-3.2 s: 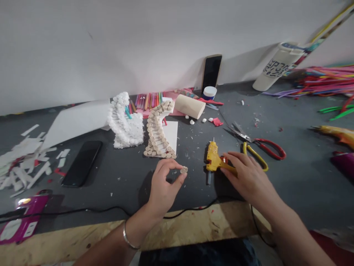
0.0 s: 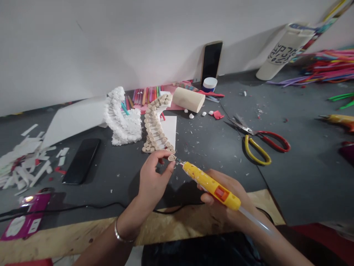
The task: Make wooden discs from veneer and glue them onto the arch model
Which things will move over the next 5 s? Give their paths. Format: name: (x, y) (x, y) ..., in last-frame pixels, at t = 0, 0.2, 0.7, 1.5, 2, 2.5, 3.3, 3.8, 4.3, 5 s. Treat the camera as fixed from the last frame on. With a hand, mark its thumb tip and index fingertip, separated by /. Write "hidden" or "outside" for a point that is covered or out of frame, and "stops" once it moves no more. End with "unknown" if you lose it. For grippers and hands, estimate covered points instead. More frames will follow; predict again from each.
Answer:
small beige disc: (171, 158) (172, 158) (172, 161) (171, 158) (171, 157) (171, 157) (173, 156) (162, 149) (152, 150) (146, 168)
yellow hot glue gun: (211, 186) (210, 187) (211, 186) (206, 186) (205, 185) (204, 186) (208, 160) (207, 168) stops
beige disc-covered arch model on white base: (158, 126) (158, 126) (158, 126) (158, 126) (158, 126) (158, 126) (158, 126) (158, 126) (159, 130) (161, 136)
left hand: (172, 163)/(171, 155) (173, 163)/(173, 156) (174, 164)/(172, 157) (170, 155)/(170, 160) (170, 156)/(172, 159) (170, 156)/(171, 160) (171, 159)/(171, 154) (161, 153)/(161, 148) (151, 152)/(150, 147) (145, 171)/(145, 165)
right hand: (201, 194)/(203, 192) (200, 195)/(202, 193) (200, 194)/(203, 192) (191, 192)/(204, 194) (189, 187)/(208, 193) (190, 187)/(209, 193) (215, 167)/(211, 153) (193, 133)/(184, 137) unknown

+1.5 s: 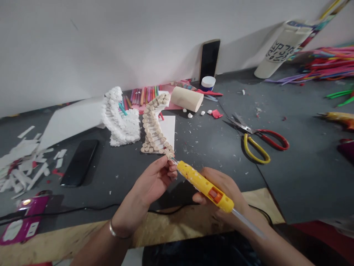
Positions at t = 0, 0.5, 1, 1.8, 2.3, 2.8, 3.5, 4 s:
small beige disc: (170, 158) (170, 157) (170, 157) (172, 156) (161, 149) (150, 150) (145, 169) (156, 169)
yellow hot glue gun: (205, 187) (204, 185) (203, 186) (207, 160) (206, 168) stops
beige disc-covered arch model on white base: (155, 126) (155, 126) (155, 126) (155, 126) (155, 126) (157, 130) (159, 137) (159, 136)
left hand: (169, 156)/(169, 160) (169, 157)/(171, 159) (168, 157)/(169, 160) (170, 160)/(169, 155) (160, 153)/(159, 148) (150, 152)/(148, 148) (143, 172)/(143, 166) (154, 172)/(157, 166)
right hand: (190, 193)/(203, 194) (188, 188)/(207, 193) (189, 188)/(209, 194) (214, 167)/(209, 153) (192, 133)/(182, 137) unknown

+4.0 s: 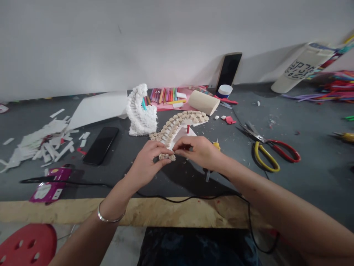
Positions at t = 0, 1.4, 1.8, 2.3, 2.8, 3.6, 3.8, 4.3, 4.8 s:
small beige disc: (172, 157) (183, 161) (181, 154) (173, 153) (171, 152) stops
left hand: (170, 159)/(173, 154) (181, 160)/(176, 153) (161, 147)/(160, 144) (145, 142)/(151, 136) (147, 145)/(153, 137) (148, 147)/(154, 138) (148, 148)/(154, 139) (152, 149)/(155, 138) (153, 149)/(155, 138)
right hand: (178, 151)/(174, 152) (185, 160)/(181, 157) (182, 156)/(183, 155) (175, 154)/(174, 152) (173, 153)/(172, 151) (172, 155)/(173, 153) (174, 154)/(174, 154) (173, 154)/(173, 153) (172, 154)/(172, 153)

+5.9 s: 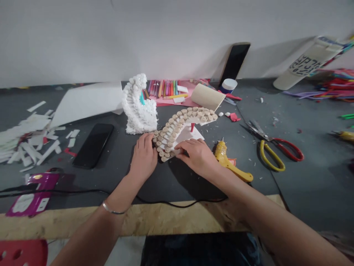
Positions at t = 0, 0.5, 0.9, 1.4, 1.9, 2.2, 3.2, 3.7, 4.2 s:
beige disc-covered arch model on white base: (180, 128) (181, 129) (181, 129) (181, 129) (181, 129) (181, 129) (183, 131) (183, 124) (183, 115)
beige paper roll: (208, 97) (208, 97) (208, 97) (208, 97) (239, 96) (277, 95) (143, 143) (147, 129) (141, 117)
left hand: (153, 148)/(155, 135) (145, 138)/(145, 138) (180, 166)/(177, 176) (217, 163)/(217, 165) (214, 172)/(216, 173) (218, 174)/(226, 171) (136, 155)/(134, 145) (137, 139)/(143, 130) (131, 127)/(133, 119)
right hand: (180, 153)/(178, 151) (232, 150)/(229, 151) (247, 152)/(240, 148) (234, 128)/(229, 119) unknown

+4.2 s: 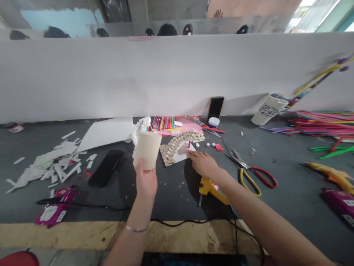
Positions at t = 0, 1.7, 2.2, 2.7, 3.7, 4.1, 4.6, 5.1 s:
beige paper roll: (147, 150) (215, 183) (215, 184) (224, 195) (217, 195) (216, 195) (240, 197) hidden
beige paper sheet: hidden (179, 165) (164, 171) (193, 178) (175, 169) (169, 170) (162, 166) (156, 162)
beige paper sheet: hidden hidden (198, 184) (194, 183) (188, 182) (185, 180) (145, 170) (172, 179)
left hand: (140, 158)/(142, 151) (172, 154)/(171, 163) (146, 156)/(145, 166) (189, 169)/(186, 179) (178, 169)/(179, 166) (176, 166)/(174, 166) (140, 159)/(140, 162) (162, 161)/(163, 161)
right hand: (194, 161)/(187, 155) (228, 174)/(206, 169) (220, 180)/(208, 165) (234, 184)/(210, 173) (230, 186)/(207, 180) (217, 197)/(212, 177) (244, 188)/(226, 181) unknown

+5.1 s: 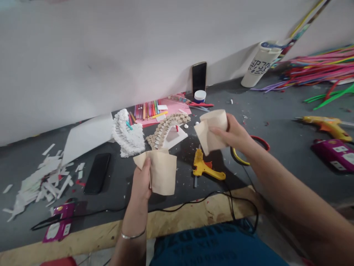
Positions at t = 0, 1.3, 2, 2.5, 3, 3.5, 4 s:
beige paper sheet: (141, 160) (160, 165) stops
beige paper sheet: (163, 172) (177, 179) (181, 179) (185, 190) (184, 185) (184, 187) (187, 186)
left hand: (148, 158)/(149, 156) (157, 177)/(166, 172) (170, 180)/(172, 175) (167, 188)/(170, 191) (165, 186)/(172, 188) (174, 183)/(169, 169) (179, 183)/(172, 168)

